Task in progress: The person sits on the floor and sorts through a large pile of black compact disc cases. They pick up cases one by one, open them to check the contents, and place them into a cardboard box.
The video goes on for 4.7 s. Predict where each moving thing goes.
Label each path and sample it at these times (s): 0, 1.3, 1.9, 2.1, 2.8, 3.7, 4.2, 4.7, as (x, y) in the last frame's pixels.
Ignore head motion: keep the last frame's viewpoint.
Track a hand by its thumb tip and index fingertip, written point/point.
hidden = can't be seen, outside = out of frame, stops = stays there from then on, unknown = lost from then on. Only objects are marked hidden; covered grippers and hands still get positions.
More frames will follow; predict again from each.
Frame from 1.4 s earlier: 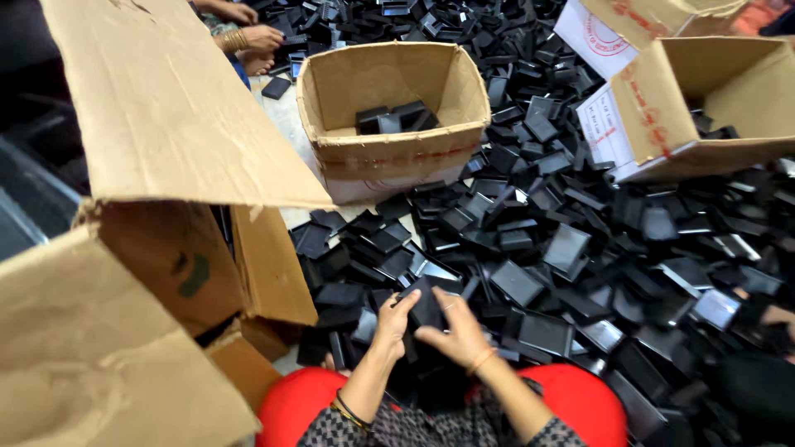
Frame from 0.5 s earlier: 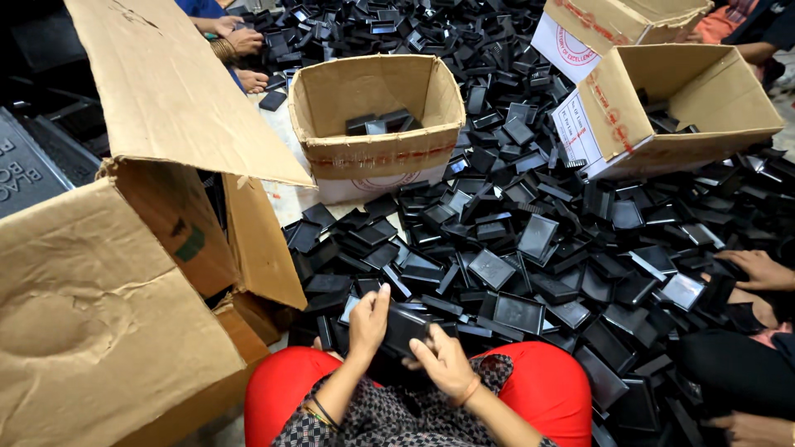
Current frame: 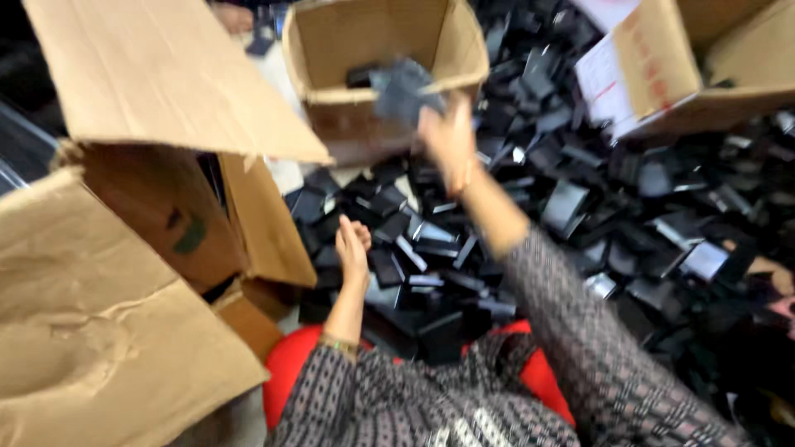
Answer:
black plastic case half: hidden (352, 263) (375, 268) (384, 268) (387, 331) (399, 304) (412, 312) (422, 306)
ribbed black case half: hidden hidden hidden hidden hidden (482, 238) (431, 290) (435, 298)
left hand: (338, 212)/(359, 218) (328, 239)/(320, 237) (371, 241)/(364, 236) (378, 234)/(377, 235) (375, 292)/(380, 299) (385, 263)/(402, 268) (386, 263)/(415, 263) (398, 265)/(429, 268)
right hand: (417, 115)/(432, 90) (318, 179)/(324, 180) (402, 213)/(397, 197) (437, 244)/(429, 223) (481, 260)/(484, 257) (477, 263)/(490, 238) (442, 315)/(443, 287) (444, 327)/(442, 299)

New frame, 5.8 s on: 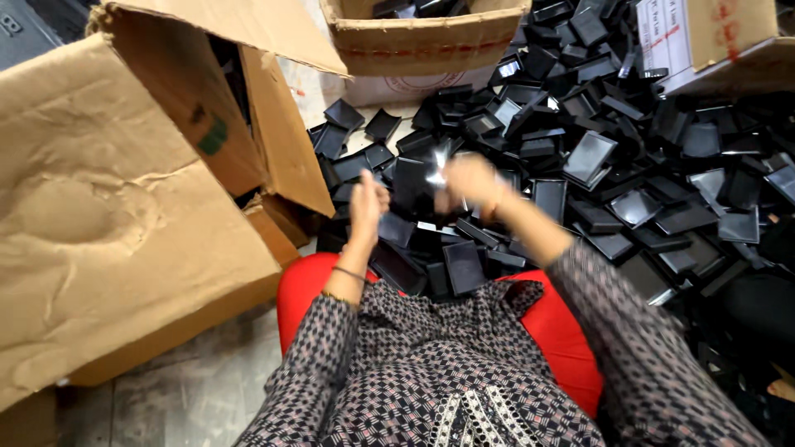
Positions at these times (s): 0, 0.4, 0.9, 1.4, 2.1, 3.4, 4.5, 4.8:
black plastic case half: hidden (432, 182) (422, 205) (398, 232) (412, 225) (409, 261) (390, 253) (354, 269)
black plastic case half: hidden hidden hidden (456, 208) (421, 224) (417, 259) (438, 184) (438, 184)
left hand: (366, 167)/(378, 194) (341, 171)/(358, 179) (417, 191)/(420, 186) (366, 192)/(403, 189) (424, 220)/(418, 193) (405, 238)/(399, 242) (377, 237)/(366, 233) (344, 246)/(337, 234)
right hand: (433, 196)/(441, 183) (416, 183)/(445, 162) (425, 228)/(434, 200) (455, 227)/(466, 202) (423, 253)/(426, 225) (424, 283)/(419, 265) (406, 253)/(408, 239) (380, 201)/(390, 192)

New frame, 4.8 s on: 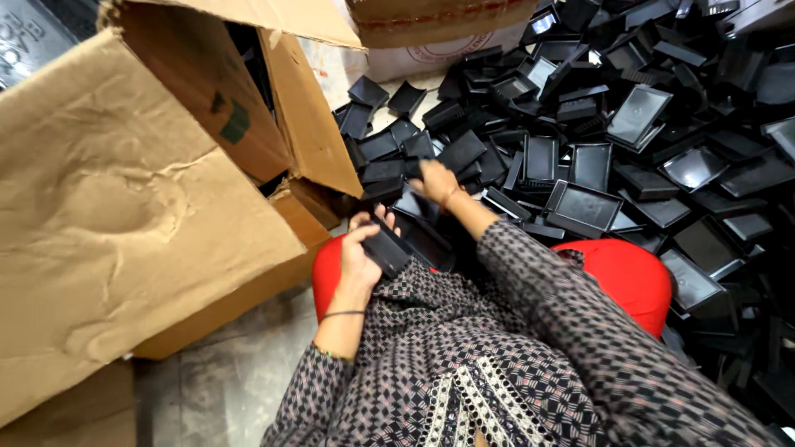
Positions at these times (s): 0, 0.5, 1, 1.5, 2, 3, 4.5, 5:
black plastic case half: (385, 248) (443, 269) (441, 257) (458, 283) hidden hidden hidden hidden
ribbed black case half: (410, 199) (461, 223) (450, 243) (462, 275) hidden hidden hidden hidden
black plastic case half: hidden hidden hidden hidden hidden (411, 265) (443, 244) (439, 249)
ribbed black case half: hidden hidden hidden hidden hidden hidden (476, 233) (447, 242)
left hand: (374, 226)/(367, 215) (448, 218)/(461, 217) (407, 204)/(444, 199) (449, 243)/(430, 257) (366, 245)/(389, 244) (405, 250)/(401, 232) (413, 200)/(451, 196) (401, 199)/(439, 207)
right hand: (408, 179)/(418, 169) (486, 248)/(497, 223) (451, 287)/(460, 247) (467, 304)/(465, 286) (472, 168)/(489, 143) (549, 193)/(566, 175) (466, 252)/(476, 217) (449, 287)/(463, 240)

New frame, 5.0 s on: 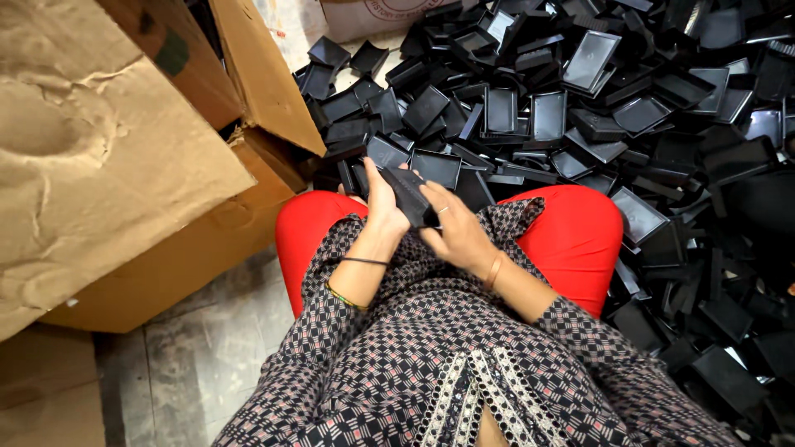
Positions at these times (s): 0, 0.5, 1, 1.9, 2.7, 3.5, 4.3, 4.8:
black plastic case half: (405, 201) (423, 195) (419, 145) hidden hidden hidden hidden hidden
ribbed black case half: (412, 194) (426, 184) (423, 137) hidden hidden hidden hidden hidden
black plastic case half: hidden hidden hidden (387, 205) (415, 214) (418, 203) (398, 234) (403, 231)
black plastic case half: (501, 110) (501, 110) (501, 110) (501, 110) (449, 169) (433, 191) (420, 208) (415, 211)
left hand: (366, 155)/(404, 163) (390, 156)/(404, 173) (373, 179)/(382, 196) (371, 171)/(374, 155) (415, 167)/(428, 171) (417, 169)/(414, 167) (402, 200)/(414, 180) (417, 213)/(422, 187)
right hand: (415, 235)/(425, 186) (435, 203)/(441, 189) (439, 152)/(451, 144) (479, 139)/(481, 134) (473, 169)/(468, 153) (448, 201)/(444, 168) (434, 225)/(434, 185) (429, 224)/(431, 184)

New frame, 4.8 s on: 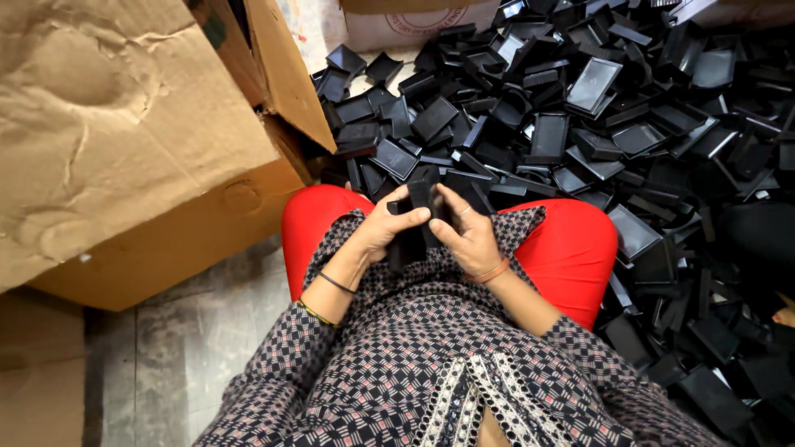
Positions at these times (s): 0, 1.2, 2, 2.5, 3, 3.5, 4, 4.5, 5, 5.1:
black plastic case half: (407, 228) (398, 152) (365, 161) (427, 181) (410, 169) (408, 172) outside hidden hidden hidden
black plastic case half: (424, 205) (425, 84) hidden hidden hidden hidden hidden hidden hidden hidden
ribbed black case half: hidden hidden hidden (472, 125) (429, 135) (415, 169) outside hidden hidden hidden
black plastic case half: hidden hidden hidden hidden hidden hidden hidden (420, 126) (368, 150) (372, 151)
left hand: (423, 212)/(429, 188) (385, 113)/(393, 118) (334, 141)/(337, 144) (432, 143)/(432, 145) (376, 120)/(417, 126) (378, 133)/(411, 143) (337, 104)/(365, 115) (374, 125)/(392, 144) (347, 125)/(350, 128) (354, 120)/(356, 124)
right hand: (433, 224)/(438, 186) (441, 86)/(440, 95) (363, 127)/(367, 121) (477, 115)/(483, 104) (437, 160)/(442, 137) (423, 192)/(430, 159) (452, 30)/(448, 38) (417, 138)/(421, 137) (378, 135)/(383, 133) (384, 120)/(389, 123)

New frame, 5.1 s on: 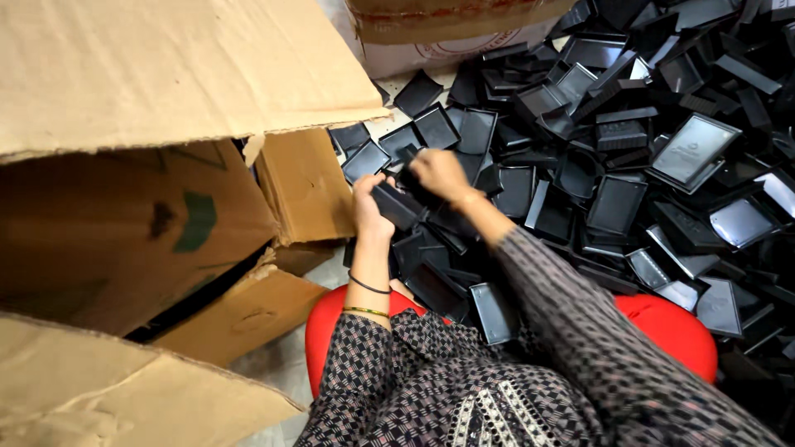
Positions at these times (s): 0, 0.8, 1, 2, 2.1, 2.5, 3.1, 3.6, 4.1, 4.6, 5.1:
black plastic case half: (397, 206) (419, 202) (423, 201) (455, 194) (478, 74) hidden hidden hidden hidden hidden hidden
black plastic case half: (414, 171) (430, 195) (432, 193) (458, 189) (482, 70) hidden hidden hidden hidden hidden hidden
black plastic case half: hidden hidden hidden hidden hidden (463, 167) (420, 209) (425, 223) (417, 200) (416, 198) (506, 15)
black plastic case half: (436, 129) (436, 129) (436, 129) (436, 129) (436, 129) (436, 129) (433, 124) (434, 170) (423, 189) (422, 194) (511, 11)
left hand: (375, 170)/(378, 173) (378, 163)/(421, 159) (398, 162)/(423, 157) (425, 169)/(424, 174) (381, 157)/(395, 164) (382, 166)/(407, 173) (406, 180)/(402, 174) (431, 174)/(434, 177) (376, 163)/(420, 164) (371, 170)/(413, 172) (345, 171)/(342, 168)
right hand: (411, 163)/(416, 164) (438, 223)/(446, 194) (432, 226)/(443, 196) (467, 185)/(469, 186) (516, 87)/(512, 96) (464, 197)/(463, 194) (428, 144)/(434, 134) (445, 206)/(465, 169) (438, 217)/(444, 190) (437, 226)/(445, 199) (523, 75)/(511, 81)

